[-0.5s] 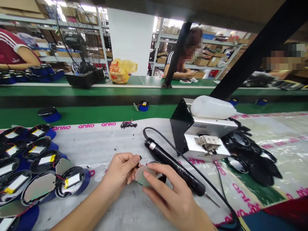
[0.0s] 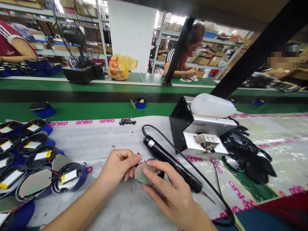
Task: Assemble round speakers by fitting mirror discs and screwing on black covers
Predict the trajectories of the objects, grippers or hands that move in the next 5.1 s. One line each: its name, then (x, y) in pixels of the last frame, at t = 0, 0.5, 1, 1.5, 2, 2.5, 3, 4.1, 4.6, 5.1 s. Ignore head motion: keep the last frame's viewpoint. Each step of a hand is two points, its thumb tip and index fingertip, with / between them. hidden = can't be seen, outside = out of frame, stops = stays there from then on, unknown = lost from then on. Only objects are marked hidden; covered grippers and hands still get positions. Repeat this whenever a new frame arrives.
round mirror disc: (144, 173) (150, 167) (161, 171) (163, 181) (162, 182) (157, 173) (152, 173) (154, 173) stops
round black cover: hidden hidden hidden hidden hidden hidden hidden hidden (263, 162) (242, 164)
left hand: (144, 154)/(134, 168) (142, 153)/(144, 171) (157, 187)/(156, 156) (154, 171)/(156, 159) (157, 166)/(157, 161) (158, 170)/(158, 165) (152, 188)/(157, 162) (156, 173)/(156, 162) (165, 172)/(153, 162) (167, 172)/(155, 163)
right hand: (151, 184)/(145, 173) (156, 177)/(149, 160) (162, 180)/(156, 161) (165, 192)/(160, 167) (165, 194)/(160, 169) (162, 184)/(154, 169) (163, 184)/(149, 175) (156, 179)/(153, 174) (186, 175)/(180, 164) (240, 167)/(237, 170)

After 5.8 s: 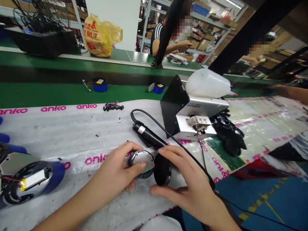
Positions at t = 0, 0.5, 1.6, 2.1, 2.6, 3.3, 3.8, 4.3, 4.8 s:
round blue speaker housing: (141, 164) (141, 165) (143, 166) (151, 154) (157, 153) (159, 151) (159, 151) (159, 151) (159, 157)
round black cover: (162, 169) (157, 167) (144, 165) (156, 153) (162, 150) (162, 147) (161, 146) (164, 146) (166, 156)
black electric screwdriver: (156, 141) (156, 141) (159, 144) hidden outside (263, 104) (218, 127) (257, 116) outside
left hand: (151, 163)/(146, 155) (150, 161)/(145, 154) (147, 158)/(147, 152) (157, 145)/(151, 144) (164, 144)/(157, 143) (165, 144)/(166, 147) (164, 145)/(166, 150) (162, 146)/(165, 144) (163, 172)/(167, 146)
right hand: (157, 185)/(159, 153) (150, 181)/(154, 148) (164, 153)/(160, 140) unknown

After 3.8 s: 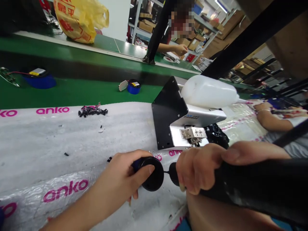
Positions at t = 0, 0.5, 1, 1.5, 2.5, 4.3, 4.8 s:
round blue speaker housing: (149, 173) (151, 175) (151, 181) (151, 186) (154, 190) (146, 173) (148, 177)
round black cover: (152, 174) (162, 182) (168, 193) (164, 200) (175, 213) (142, 181) (149, 194)
black electric screwdriver: (245, 183) (296, 178) outside hidden outside (254, 214) (243, 207)
left hand: (155, 166)/(157, 170) (152, 167)/(155, 163) (152, 199)/(158, 163) (160, 213)/(164, 164) (165, 209)/(170, 170) (154, 185)/(155, 161) (153, 188)/(156, 164)

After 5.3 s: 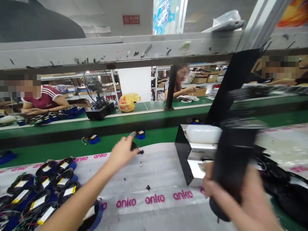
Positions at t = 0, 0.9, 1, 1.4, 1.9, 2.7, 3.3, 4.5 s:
round blue speaker housing: (132, 146) (122, 141) stops
round black cover: (133, 145) (122, 140) stops
black electric screwdriver: (233, 164) (171, 177) (172, 176) (181, 189) stops
round blue speaker housing: (141, 135) (146, 132) (150, 133) (164, 196) (165, 202) (166, 203) (166, 201) (161, 191)
round mirror disc: hidden hidden hidden hidden hidden hidden (149, 190) (161, 181)
white plastic squeeze bottle: (203, 134) (203, 134) (203, 134) (205, 135) (256, 208) (237, 219) hidden (209, 134)
left hand: (137, 151)/(134, 144) (150, 133)/(149, 129) (153, 137)/(151, 129) (169, 216)/(168, 186) (170, 223)/(169, 191) (171, 223)/(171, 191) (146, 196)/(155, 182) (153, 176)/(156, 173)
right hand: (210, 181)/(212, 154) (184, 193)/(172, 176) (187, 199)/(172, 180) (206, 139)/(201, 123) (263, 212)/(241, 160) (217, 214)/(216, 183) unknown

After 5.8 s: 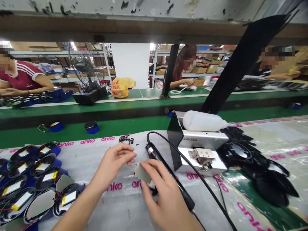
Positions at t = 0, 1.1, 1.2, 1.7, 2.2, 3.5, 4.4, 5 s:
round blue speaker housing: (152, 185) (145, 185) (145, 185) (145, 187) (144, 187) (151, 189) (151, 188) (149, 186)
round mirror disc: (143, 173) (132, 177) (132, 177) (132, 178) (131, 177) (158, 197) (158, 197) (157, 190)
left hand: (135, 153)/(134, 153) (127, 163)/(127, 176) (127, 163)/(128, 176) (129, 164)/(126, 177) (130, 166)/(126, 179) (149, 182)/(153, 173) (152, 180)/(155, 175) (153, 183)/(155, 181)
right hand: (147, 181)/(140, 164) (139, 185)/(131, 170) (139, 185)/(130, 170) (137, 184)/(130, 170) (137, 184)/(130, 170) (160, 206)/(157, 183) (161, 206)/(157, 183) (162, 199)/(153, 178)

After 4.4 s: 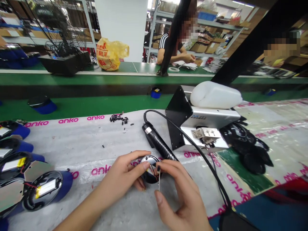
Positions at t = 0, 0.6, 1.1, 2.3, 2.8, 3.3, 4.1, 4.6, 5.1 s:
round blue speaker housing: (150, 169) (146, 167) (147, 170) (150, 170) (149, 170) (148, 171) (145, 172) (144, 173) (142, 172)
round mirror disc: (159, 179) (159, 172) (147, 168) (151, 168) (150, 168) (149, 168) (146, 169) (147, 171) (144, 169)
round black cover: hidden hidden hidden hidden (270, 168) (279, 204) (171, 173) (168, 178) (152, 176)
left hand: (151, 162)/(154, 155) (152, 164)/(154, 161) (145, 167)/(149, 153) (154, 166)/(149, 154) unknown
right hand: (162, 187)/(159, 166) (163, 180)/(154, 161) (156, 177)/(143, 167) (151, 174)/(144, 166) (261, 163)/(265, 165) outside/(298, 229) (169, 182)/(168, 161) (166, 188)/(168, 172) (152, 187)/(148, 160)

